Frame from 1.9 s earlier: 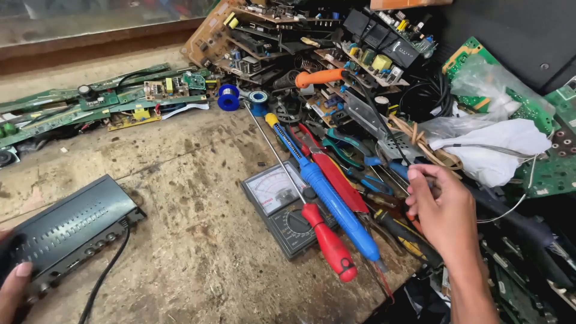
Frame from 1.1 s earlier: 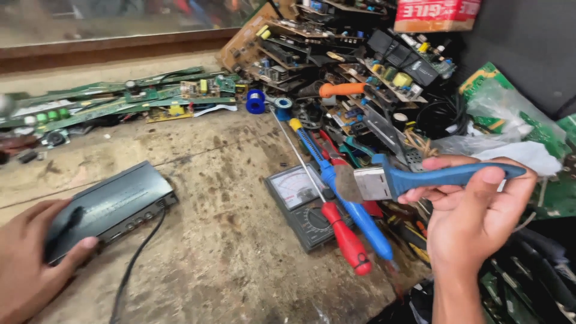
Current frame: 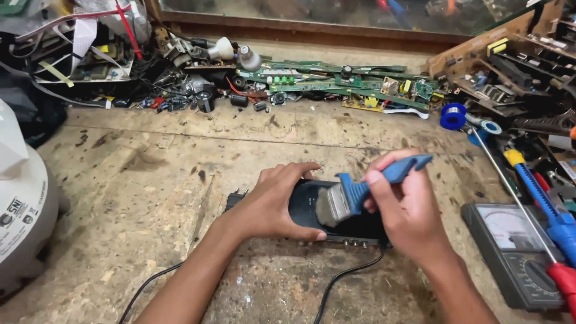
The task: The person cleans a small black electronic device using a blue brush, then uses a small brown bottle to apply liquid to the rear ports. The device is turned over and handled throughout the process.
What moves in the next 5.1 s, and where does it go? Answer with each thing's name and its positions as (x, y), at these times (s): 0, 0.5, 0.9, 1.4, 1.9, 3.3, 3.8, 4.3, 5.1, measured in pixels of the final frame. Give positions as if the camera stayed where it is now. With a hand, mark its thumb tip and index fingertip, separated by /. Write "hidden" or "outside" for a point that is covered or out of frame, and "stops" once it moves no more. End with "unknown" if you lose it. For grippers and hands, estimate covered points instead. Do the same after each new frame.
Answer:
blue-handled brush: (367, 187) (370, 185) (386, 177) (424, 185) (453, 163) (330, 199) (339, 200) (343, 210) (397, 199)
left hand: (322, 240)/(317, 169) (323, 238)/(317, 167) (325, 237)/(316, 167) (326, 236)/(318, 168) (327, 238)/(320, 171) (311, 256)/(298, 178) (292, 251)/(297, 180) (289, 252)/(296, 185) (290, 250)/(293, 178)
right hand: (381, 168)/(385, 166) (378, 170)/(383, 167) (388, 171)/(396, 167) (418, 169)/(424, 170) (433, 163)/(437, 171) (330, 203)/(322, 194) (332, 204)/(327, 202) (339, 213)/(338, 222) (397, 189)/(395, 200)

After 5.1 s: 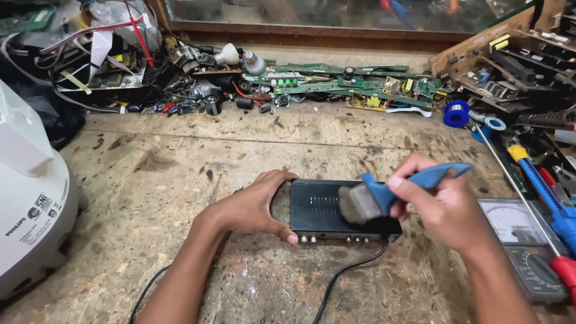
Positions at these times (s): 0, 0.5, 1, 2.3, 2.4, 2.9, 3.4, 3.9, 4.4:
black set-top box with power cord: (340, 210) (337, 207) (343, 194) (347, 180) (348, 181) (349, 179) (345, 181) (340, 182) (342, 175)
blue-handled brush: (396, 192) (376, 202) (413, 176) (380, 208) (366, 211) (369, 197) (406, 198) (398, 191) (452, 173)
left hand: (294, 245)/(297, 177) (292, 242)/(309, 179) (309, 213)/(310, 170) (293, 178)/(299, 179) (293, 178)/(299, 180) (295, 180)/(299, 171) (294, 177)/(300, 177) (304, 201)/(312, 170) (307, 198)/(308, 171)
right hand: (395, 182)/(394, 193) (380, 185)/(381, 195) (410, 162)/(409, 170) (376, 198)/(373, 210) (361, 206)/(359, 217) (368, 194)/(368, 194) (390, 192)/(394, 208) (389, 185)/(391, 197) (448, 156)/(446, 169)

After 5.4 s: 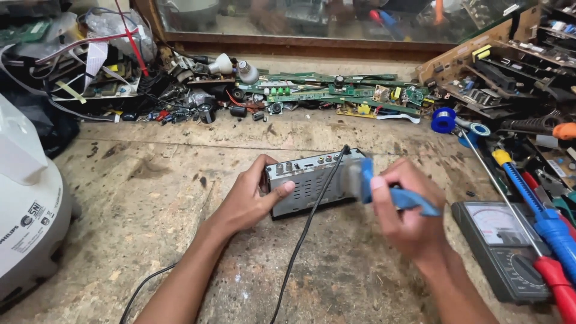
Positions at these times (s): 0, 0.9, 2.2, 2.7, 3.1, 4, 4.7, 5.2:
blue-handled brush: (385, 187) (384, 178) (313, 232) (375, 197) (391, 185) (347, 211) (343, 213) (366, 194)
left hand: (291, 189)/(280, 179) (282, 176)/(275, 167) (273, 170)/(275, 178) (281, 174)/(275, 163) (287, 179)/(279, 169) (286, 176)/(282, 164) (288, 177)/(281, 159) (290, 180)/(281, 160)
right hand: (378, 181)/(379, 195) (373, 174)/(371, 182) (304, 236)/(295, 232) (364, 194)/(360, 203) (380, 180)/(375, 185) (340, 205)/(337, 214) (340, 205)/(338, 214) (362, 189)/(357, 199)

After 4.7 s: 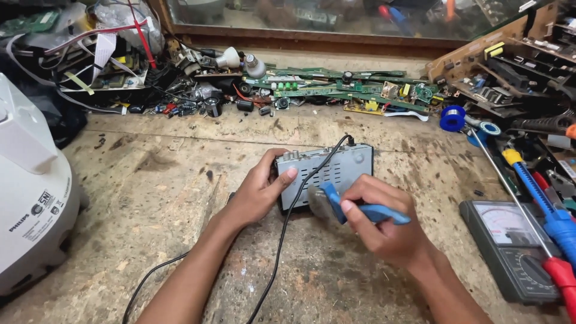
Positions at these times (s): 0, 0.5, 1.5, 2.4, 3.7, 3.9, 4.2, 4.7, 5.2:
black set-top box with power cord: (324, 176) (324, 176) (338, 173) (336, 180) (321, 175) stops
blue-handled brush: (353, 207) (376, 188) (437, 166) (392, 182) (408, 177) (394, 182) (366, 193) (397, 176) (317, 234)
left hand: (296, 170)/(289, 152) (298, 173)/(289, 153) (295, 190)/(306, 160) (286, 192)/(311, 167) (298, 172)/(287, 162) (292, 164)/(278, 174) (286, 162)/(279, 181) stops
right hand: (350, 199)/(348, 208) (372, 184)/(366, 193) (435, 157)/(428, 163) (391, 176)/(386, 183) (402, 166)/(399, 178) (388, 173)/(388, 186) (362, 186)/(359, 198) (389, 170)/(389, 180) (310, 235)/(305, 235)

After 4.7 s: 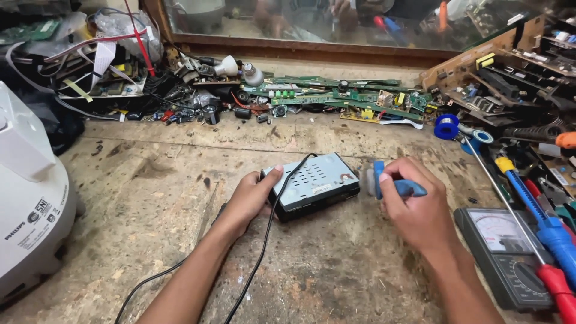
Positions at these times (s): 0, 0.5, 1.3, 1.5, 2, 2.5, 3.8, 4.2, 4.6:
black set-top box with power cord: (311, 184) (313, 183) (320, 179) (325, 187) (336, 188) (338, 190) (344, 187) (336, 179) (334, 178)
blue-handled brush: (392, 184) (313, 242) (350, 209) (394, 187) (383, 191) (403, 184) (454, 182) (451, 163) (408, 190)
left hand: (278, 166)/(273, 186) (282, 165)/(277, 186) (299, 178)/(284, 167) (310, 196)/(296, 171) (316, 212)/(306, 180) (305, 205)/(310, 179) (292, 201)/(304, 170) (291, 197)/(297, 169) (304, 200)/(296, 174)
right hand: (384, 178)/(384, 187) (306, 242)/(301, 242) (348, 203)/(340, 206) (392, 184)/(383, 185) (369, 196)/(367, 192) (397, 183)/(390, 187) (452, 168)/(448, 182) (444, 155)/(441, 158) (393, 208)/(396, 200)

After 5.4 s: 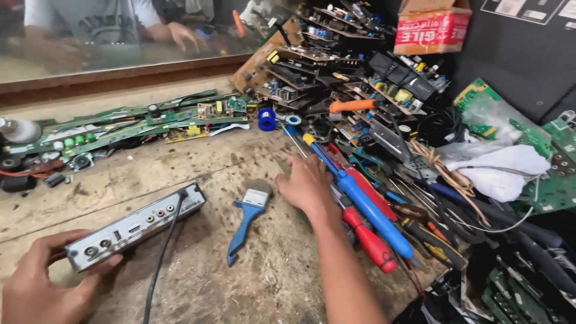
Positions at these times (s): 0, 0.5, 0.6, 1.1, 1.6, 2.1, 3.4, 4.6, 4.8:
brown-handled screwdriver: hidden hidden hidden hidden (311, 177) (100, 255) (77, 274) (46, 283) (30, 288)
left hand: (118, 261)/(86, 236) (118, 259)/(92, 233) (117, 256)/(85, 236) (121, 249)/(89, 228) (124, 269)/(108, 237) (127, 282)/(112, 245) (126, 273)/(113, 243) (122, 275)/(106, 245) (124, 276)/(112, 243)
right hand: (276, 178)/(286, 166) (306, 153)/(309, 144) (347, 154)/(345, 147) (410, 179)/(421, 183) (311, 192)/(311, 167) (110, 279)/(122, 231) (92, 291)/(87, 271) (76, 284)/(39, 285) (51, 297)/(34, 275)

